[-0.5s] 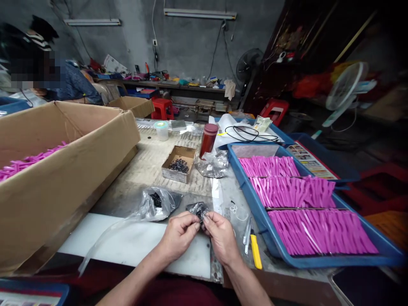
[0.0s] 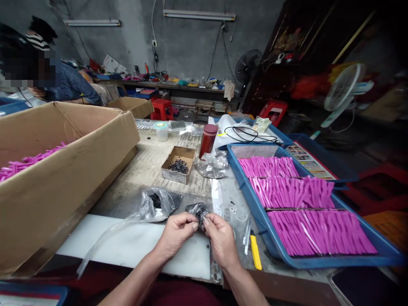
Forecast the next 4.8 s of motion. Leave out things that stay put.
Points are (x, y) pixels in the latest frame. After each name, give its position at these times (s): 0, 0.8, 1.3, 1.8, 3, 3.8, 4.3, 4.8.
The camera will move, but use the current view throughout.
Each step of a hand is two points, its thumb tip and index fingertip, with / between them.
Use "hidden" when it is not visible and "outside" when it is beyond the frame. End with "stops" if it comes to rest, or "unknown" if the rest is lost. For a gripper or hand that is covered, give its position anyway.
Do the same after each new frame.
small black plastic part: (201, 223) (201, 224) (200, 223) (200, 223) (192, 213) hidden hidden hidden
left hand: (198, 224)/(199, 228) (198, 224)/(198, 225) (199, 223)/(198, 227) (198, 225)/(199, 231) (191, 215)/(192, 218) (158, 197)/(158, 202) (158, 203)/(157, 211) (154, 202)/(159, 205)

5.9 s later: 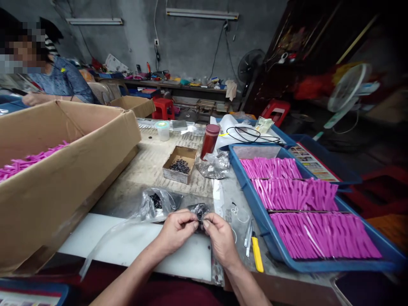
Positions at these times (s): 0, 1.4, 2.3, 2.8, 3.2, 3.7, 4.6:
left hand: (197, 222)/(198, 230) (198, 218)/(195, 217) (199, 222)/(198, 222) (199, 222)/(197, 222) (200, 222)/(198, 222) (200, 224)/(199, 226) (200, 224)/(199, 226)

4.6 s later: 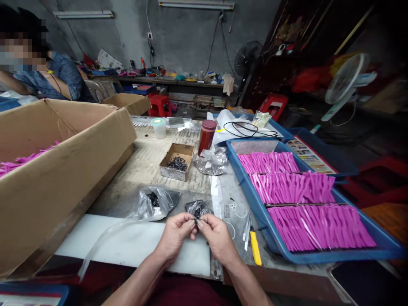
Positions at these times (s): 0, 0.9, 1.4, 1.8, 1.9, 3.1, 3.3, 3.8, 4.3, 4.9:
small black plastic part: (196, 221) (185, 197) (173, 159) hidden hidden hidden hidden hidden hidden hidden
small black plastic part: hidden hidden hidden hidden hidden (156, 195) (160, 196) (182, 208) (195, 216) (197, 218)
left hand: (197, 222)/(197, 224) (188, 196)/(185, 201) (174, 161)/(175, 163) (156, 200)/(155, 208) (157, 203)/(157, 209) (155, 197)/(158, 196) (161, 199)/(163, 196) (183, 209)/(184, 207) (194, 219)/(194, 216) (196, 220)/(195, 223)
right hand: (198, 220)/(196, 229) (208, 216)/(206, 226) (199, 218)/(194, 221) (199, 217)/(196, 220) (198, 216)/(196, 220) (199, 215)/(198, 220) (200, 214)/(198, 216) (204, 215)/(200, 213) (203, 219)/(197, 213) (203, 222)/(199, 217)

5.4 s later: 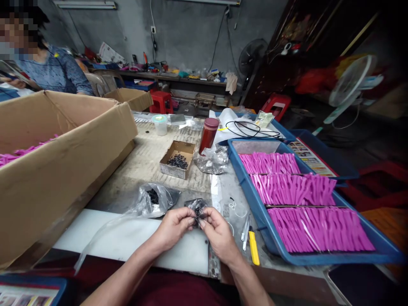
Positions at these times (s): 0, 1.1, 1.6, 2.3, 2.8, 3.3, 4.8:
small black plastic part: (197, 218) (196, 221) (195, 220) (195, 220) (184, 197) (174, 154) hidden
left hand: (195, 220)/(197, 223) (192, 221)/(197, 227) (192, 220)/(195, 226) (193, 221)/(195, 228) (184, 199)/(185, 202) (173, 158)/(176, 158) (152, 199)/(153, 203)
right hand: (202, 222)/(199, 218) (198, 221)/(198, 217) (198, 219)/(198, 226) (198, 221)/(199, 228) (202, 215)/(201, 222) (204, 218)/(203, 226) (200, 215)/(197, 218)

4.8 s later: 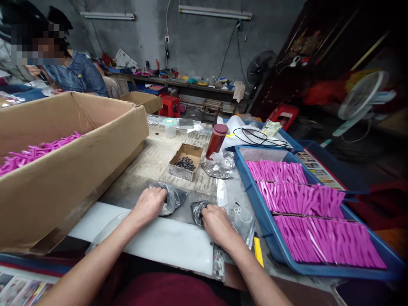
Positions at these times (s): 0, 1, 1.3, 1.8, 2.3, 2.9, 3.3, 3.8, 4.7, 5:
small black plastic part: hidden (175, 198) (186, 201) (198, 211) (200, 213) (203, 213) (205, 215) (205, 217) stops
left hand: (161, 197)/(162, 201) (175, 201)/(176, 202) (185, 204)/(188, 203) (200, 212)/(198, 213) (201, 212)/(199, 214) (203, 214)/(201, 214) (205, 215)/(205, 216) (202, 217)/(205, 221) (206, 219)/(206, 220) (206, 219)/(207, 221)
right hand: (207, 216)/(203, 219) (208, 215)/(203, 216) (210, 215)/(204, 212) (211, 214)/(203, 208) (211, 214)/(202, 209) (210, 213)/(208, 215) stops

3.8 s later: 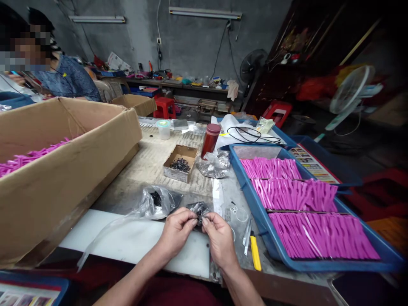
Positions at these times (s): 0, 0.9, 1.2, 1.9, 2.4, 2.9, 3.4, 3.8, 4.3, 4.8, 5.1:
small black plastic part: (200, 219) (201, 220) (201, 221) (200, 222) (198, 221) (178, 161) hidden hidden hidden hidden hidden
small black plastic part: hidden hidden hidden hidden hidden hidden hidden hidden hidden (177, 206) (192, 213)
left hand: (196, 220)/(199, 224) (200, 221)/(200, 222) (200, 222)/(201, 223) (199, 224)/(201, 227) (196, 222)/(200, 226) (176, 163)/(179, 160) (157, 200)/(156, 206) (157, 202)/(158, 209) (156, 200)/(160, 204) (174, 208)/(177, 210) (190, 215)/(192, 217)

